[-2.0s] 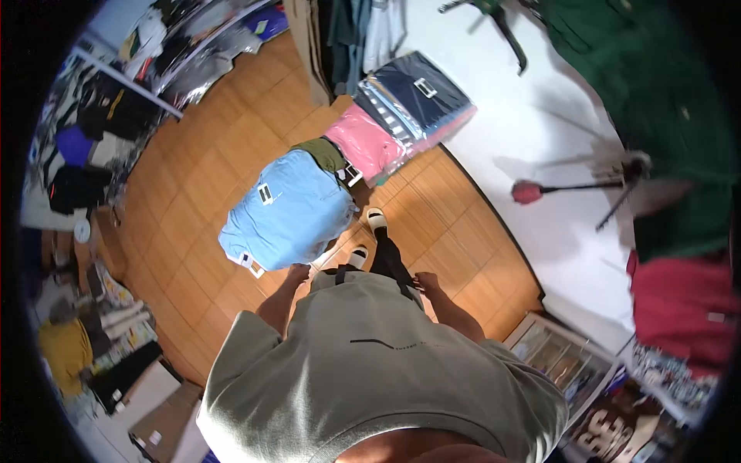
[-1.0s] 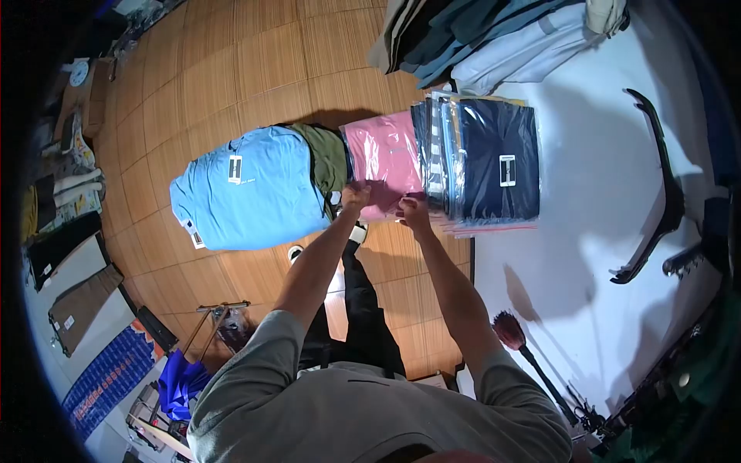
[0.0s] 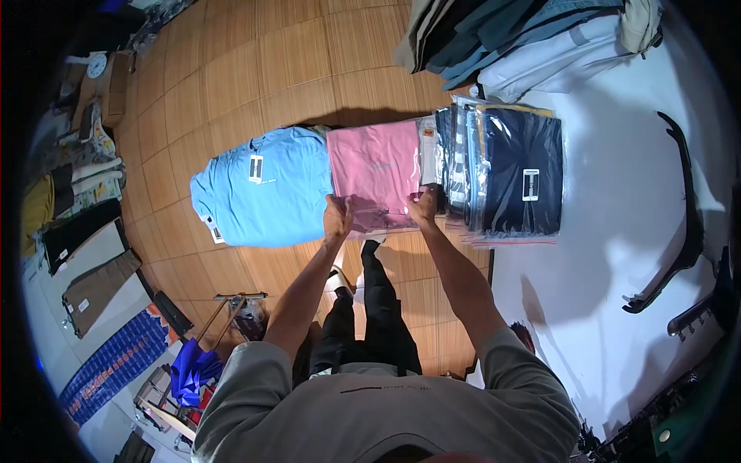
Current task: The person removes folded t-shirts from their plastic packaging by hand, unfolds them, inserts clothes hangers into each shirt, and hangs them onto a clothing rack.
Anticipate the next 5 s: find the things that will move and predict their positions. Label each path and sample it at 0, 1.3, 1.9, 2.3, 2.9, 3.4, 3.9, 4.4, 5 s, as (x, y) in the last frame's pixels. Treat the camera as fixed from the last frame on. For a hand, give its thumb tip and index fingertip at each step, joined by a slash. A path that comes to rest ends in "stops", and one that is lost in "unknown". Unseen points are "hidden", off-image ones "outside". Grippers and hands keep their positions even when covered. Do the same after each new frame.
pink t-shirt: (375, 176) (254, 310) (158, 345) (138, 380) (164, 411) (168, 412) (182, 420) (201, 433) (194, 437)
clear plastic zip bag: (375, 179) (257, 312) (160, 344) (139, 380) (163, 413) (165, 414) (179, 422) (195, 434) (182, 441)
left hand: (347, 199)/(337, 201) (236, 330)/(233, 327) (162, 367)/(162, 365) (152, 398)/(153, 398) (183, 431)/(186, 431) (186, 428)/(187, 430) (197, 435)/(200, 435) (213, 442)/(218, 444) (185, 429)/(197, 440)
right hand: (408, 196)/(422, 188) (281, 297)/(276, 280) (153, 322)/(144, 312) (124, 358)/(120, 355) (149, 399)/(150, 401) (154, 406)/(156, 408) (173, 416)/(176, 419) (190, 431)/(192, 431) (166, 415)/(167, 420)

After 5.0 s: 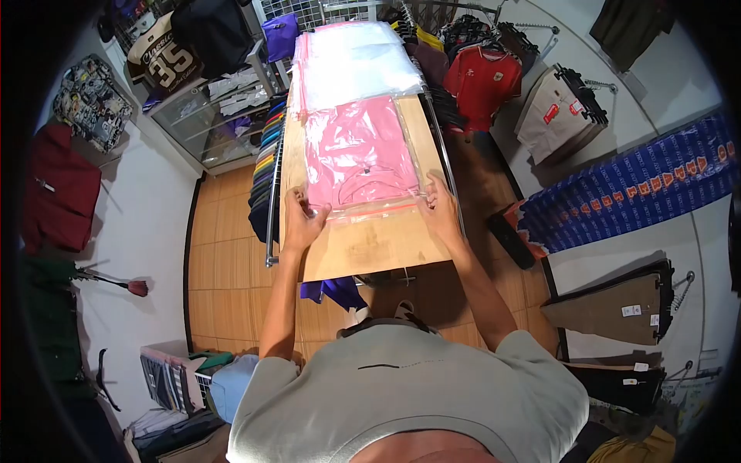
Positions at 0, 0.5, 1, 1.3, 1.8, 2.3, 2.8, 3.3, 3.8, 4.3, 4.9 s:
pink t-shirt: (359, 153) (359, 153) (359, 153) (359, 153) (359, 153) (359, 153) (359, 153) (359, 153) (359, 153) (364, 152) (368, 176)
left hand: (330, 207)/(306, 189) (349, 225)/(344, 214) (355, 219)/(353, 214) (357, 214)/(353, 212) (356, 213)/(350, 213) (351, 211)/(352, 211) (329, 229)/(329, 211) (330, 237)/(319, 211) (337, 236)/(333, 218) (335, 146)/(316, 127) (336, 138)/(316, 128)
right hand: (417, 197)/(428, 176) (411, 212)/(416, 194) (411, 214)/(417, 197) (406, 219)/(412, 201) (388, 224)/(393, 204) (415, 216)/(429, 198) (415, 214)/(430, 198) (413, 215)/(428, 196) (359, 213)/(375, 186) (345, 183)/(361, 155) (352, 212)/(365, 190)

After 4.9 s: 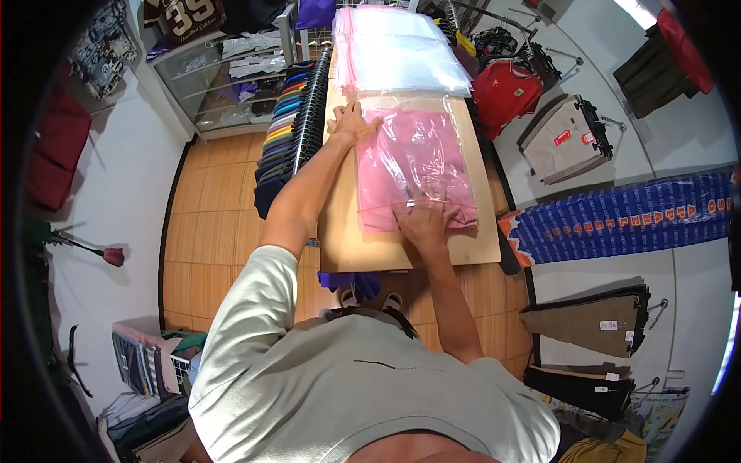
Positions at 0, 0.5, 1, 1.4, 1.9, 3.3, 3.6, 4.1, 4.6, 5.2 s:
pink t-shirt: (413, 169) (415, 199) (411, 211) (409, 210) (409, 210) (409, 210) (409, 210) (409, 210) (408, 212) (414, 209)
clear plastic zip bag: (410, 150) (412, 154) (411, 154) (405, 153) (404, 148) (406, 72) (413, 65) stops
left hand: (380, 123)/(357, 107) (379, 124)/(356, 106) (367, 121)/(352, 99) (355, 118)/(351, 103) (352, 96)/(348, 86) (371, 63)/(344, 56) (372, 56)/(363, 48) (362, 65)/(352, 48) (360, 139)/(345, 121) (370, 243)/(352, 210)
right hand: (396, 204)/(412, 183) (398, 242)/(416, 222) (433, 221)/(449, 205) (446, 136)/(458, 131) (443, 106)/(444, 106) (453, 73)/(457, 68) (450, 73)/(453, 72) (437, 88)/(440, 80) (443, 144)/(444, 141) (444, 150)/(451, 150)

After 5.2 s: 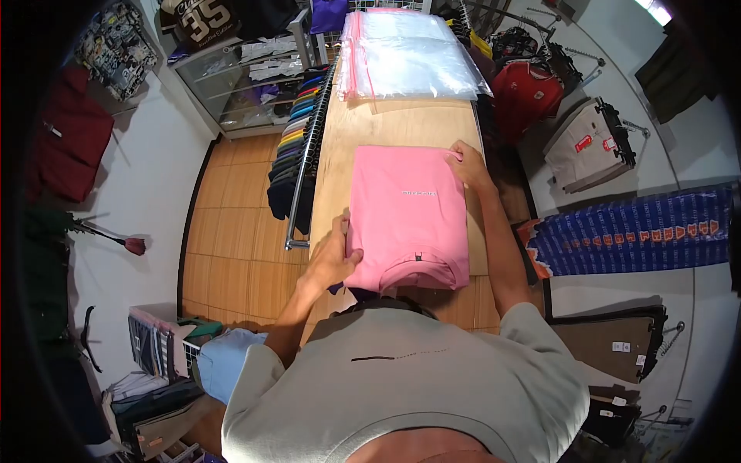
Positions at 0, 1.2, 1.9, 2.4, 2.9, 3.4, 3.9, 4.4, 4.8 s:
pink t-shirt: (409, 216) (408, 189) stops
left hand: (359, 248)/(343, 216) (375, 94)/(371, 89) (363, 98)/(354, 86) (360, 109)/(349, 88) (348, 223)/(333, 190) (358, 138)/(354, 127) (370, 123)/(366, 121) (365, 134)/(361, 127) (364, 140)/(359, 135)
right hand: (446, 156)/(453, 155) (487, 112)/(492, 108) (463, 96)/(470, 88) (455, 114)/(461, 104) (456, 141)/(457, 138) (484, 204)/(490, 206) (463, 192)/(471, 187) (448, 136)/(452, 126) (454, 136)/(456, 127)

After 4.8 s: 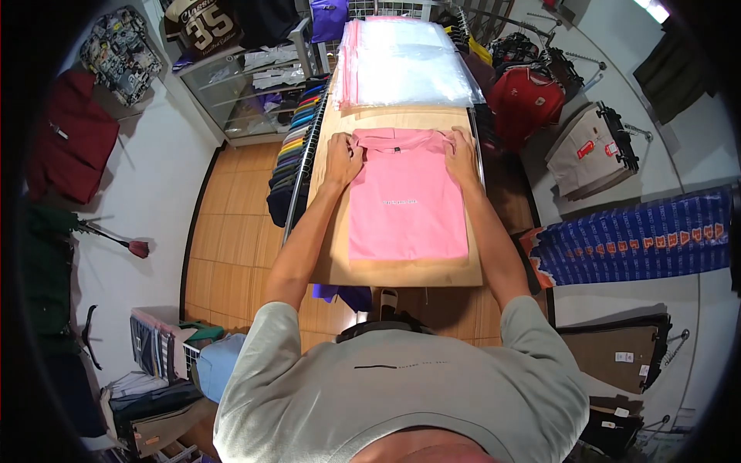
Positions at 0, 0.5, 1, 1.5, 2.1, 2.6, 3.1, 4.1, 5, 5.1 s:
pink t-shirt: (406, 194) (407, 196) (408, 280) (416, 454) outside outside (408, 413) (398, 236) stops
left hand: (357, 148)/(353, 143) (351, 231)/(346, 222) (327, 328)/(320, 324) outside outside outside (286, 405)/(265, 397) (307, 149)/(289, 150) (354, 169)/(347, 158) (375, 181)/(364, 162)
right hand: (448, 143)/(450, 134) (468, 225)/(465, 218) (490, 318)/(495, 315) (512, 445)/(519, 443) outside outside/(548, 458) (536, 404)/(554, 397) (503, 158)/(522, 165) (441, 183)/(456, 166) (425, 192)/(443, 166)

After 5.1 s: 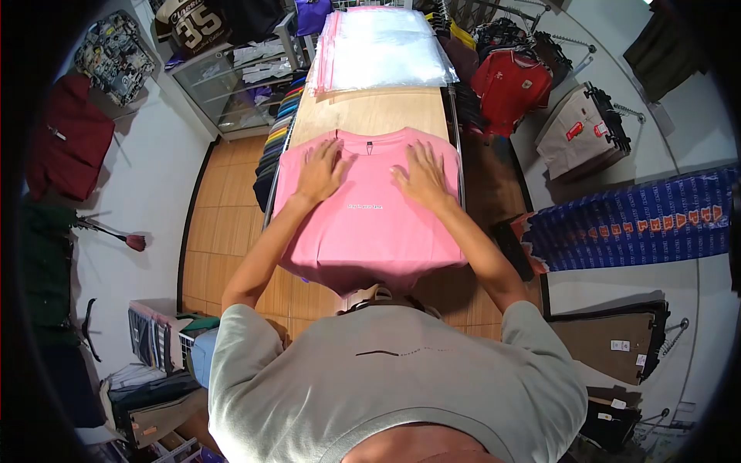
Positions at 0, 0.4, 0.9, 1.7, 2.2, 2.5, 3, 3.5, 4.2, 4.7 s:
left hand: (345, 160)/(336, 143) (364, 168)/(340, 145) (306, 221)/(289, 200) (277, 241)/(269, 232) (312, 319)/(313, 325) (341, 369)/(338, 373) (430, 315)/(429, 316) (431, 305)/(424, 311) (487, 192)/(486, 194) (462, 124)/(451, 130)
right hand: (395, 170)/(414, 144) (389, 170)/(412, 146) (447, 215)/(463, 199) (483, 229)/(482, 231) (455, 338)/(453, 346) (455, 395)/(451, 397) (510, 349)/(507, 350) (516, 344)/(511, 348) (527, 230)/(523, 232) (486, 147)/(481, 151)

